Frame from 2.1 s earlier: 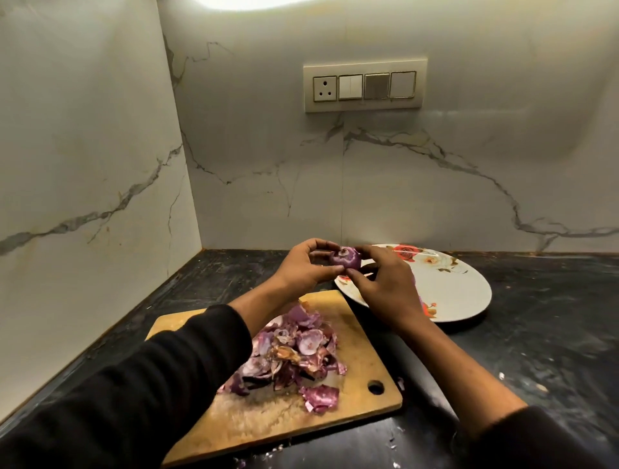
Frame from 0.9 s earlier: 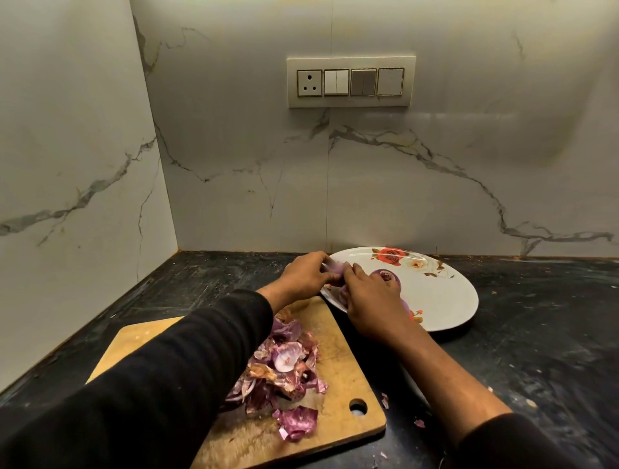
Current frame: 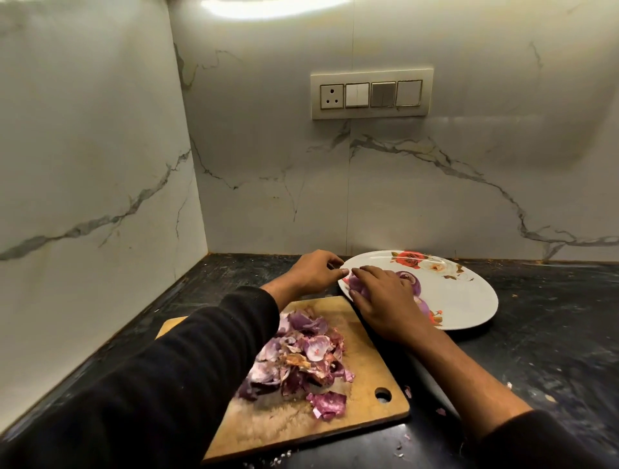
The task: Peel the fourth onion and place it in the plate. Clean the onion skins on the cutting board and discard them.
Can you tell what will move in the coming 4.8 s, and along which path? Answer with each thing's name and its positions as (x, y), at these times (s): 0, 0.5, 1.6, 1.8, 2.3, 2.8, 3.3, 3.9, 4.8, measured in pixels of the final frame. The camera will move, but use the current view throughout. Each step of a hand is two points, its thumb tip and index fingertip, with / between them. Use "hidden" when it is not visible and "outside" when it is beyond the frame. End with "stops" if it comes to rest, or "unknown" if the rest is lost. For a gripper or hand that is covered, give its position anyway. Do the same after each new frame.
wooden cutting board: (280, 372) (280, 372) (280, 372) (280, 372) (280, 372) (258, 362) (254, 345) (252, 329) (250, 300)
pile of onion skins: (300, 360) (267, 355) (269, 369) (267, 366) (274, 362) (274, 362) (258, 346) (258, 335) (259, 367)
left hand: (345, 270)/(340, 263) (256, 299)/(263, 308) (232, 431)/(236, 309) (249, 430)/(237, 308) (185, 330)/(163, 308) (163, 345)/(149, 363) (145, 338)/(149, 347) (138, 323)/(138, 313) (134, 289)/(133, 272)
right hand: (350, 289)/(350, 268) (279, 308)/(279, 312) (272, 439)/(304, 310) (265, 435)/(290, 308) (330, 334)/(352, 304) (337, 337)/(354, 317) (338, 316)/(347, 300) (339, 305)/(337, 301) (342, 275)/(344, 264)

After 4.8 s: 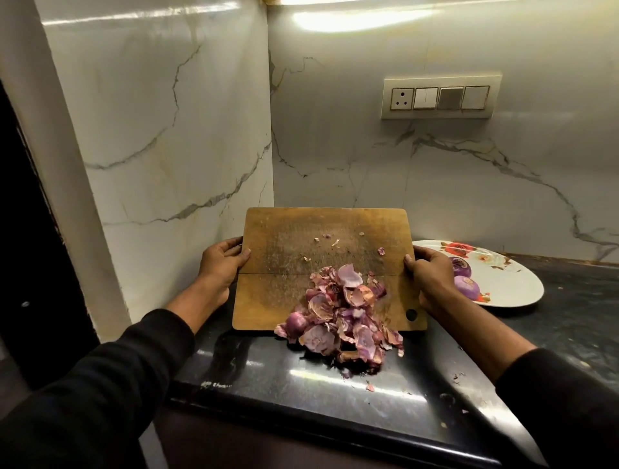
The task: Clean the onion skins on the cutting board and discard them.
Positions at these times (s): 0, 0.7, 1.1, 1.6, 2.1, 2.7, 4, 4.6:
wooden cutting board: (328, 269) (330, 247) (332, 246) (328, 247) (326, 243) (315, 256) (321, 269) (319, 268)
pile of onion skins: (339, 317) (340, 327) stops
left hand: (248, 250)/(244, 238) (245, 247)/(246, 232) (246, 250)/(248, 240) (244, 252)/(246, 246) (244, 250)/(246, 244) (246, 243)/(241, 242) (258, 259)/(249, 261) (324, 315)/(300, 279)
right hand: (408, 254)/(408, 246) (413, 250)/(410, 242) (417, 253)/(412, 243) (410, 255)/(405, 249) (406, 254)/(401, 248) (387, 255)/(382, 253) (363, 249)/(384, 253) (374, 297)/(378, 272)

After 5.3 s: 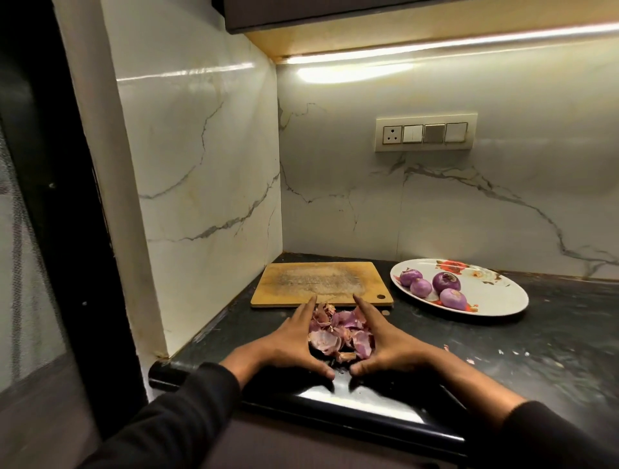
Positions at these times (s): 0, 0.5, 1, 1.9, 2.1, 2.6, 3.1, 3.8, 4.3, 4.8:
pile of onion skins: (339, 335) (345, 332) (343, 323) (304, 319) (259, 333) outside outside outside outside outside
left hand: (333, 378)/(315, 293) (351, 299)/(341, 301) (340, 298)/(350, 309) (296, 300)/(301, 296) (244, 314)/(252, 308) outside/(70, 461) outside outside outside outside
right hand: (348, 369)/(354, 292) (353, 288)/(345, 302) (357, 297)/(351, 301) (305, 298)/(305, 291) (257, 312)/(257, 302) (89, 465)/(84, 444) outside outside outside outside

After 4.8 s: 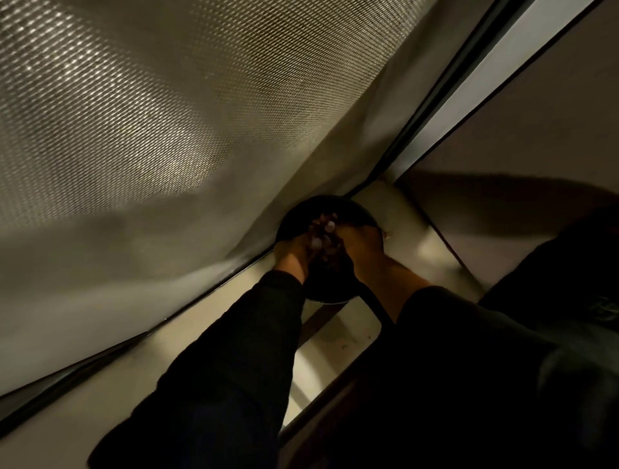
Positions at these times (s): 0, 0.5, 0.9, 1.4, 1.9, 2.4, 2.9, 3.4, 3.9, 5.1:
left hand: (310, 235)/(309, 235) (317, 222)/(314, 224) (341, 167)/(337, 168) outside unknown
right hand: (338, 221)/(341, 229) (320, 229)/(327, 221) (357, 165)/(372, 136) outside unknown

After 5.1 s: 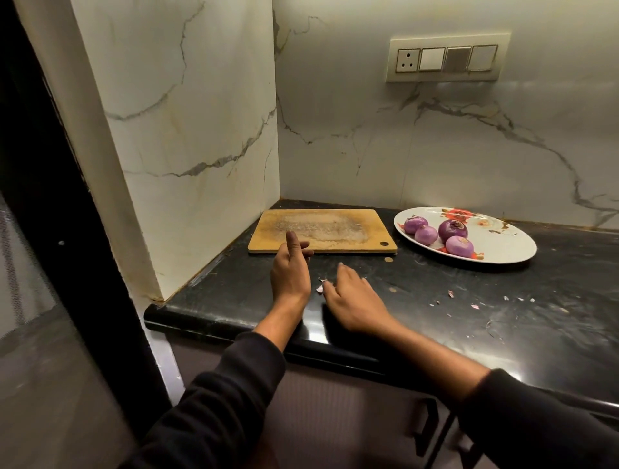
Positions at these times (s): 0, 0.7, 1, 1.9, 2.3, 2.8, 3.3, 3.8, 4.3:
small onion skin scraps: (323, 288) (347, 309) (349, 309) (318, 286) (309, 287) (299, 288) (286, 289) (293, 293) (281, 296)
left hand: (285, 230)/(310, 244) (268, 232)/(298, 244) (275, 235)/(301, 248) (303, 258)/(318, 249) (269, 249)/(281, 260) (253, 250)/(274, 264) (263, 250)/(279, 264) (269, 257)/(288, 253) (263, 265)/(285, 250)
right hand: (323, 279)/(337, 262) (356, 315)/(336, 305) (354, 306)/(345, 303) (315, 257)/(307, 243) (357, 285)/(369, 282) (323, 303)/(308, 291) (355, 309)/(338, 298) (336, 283)/(325, 275) (265, 277)/(255, 267)

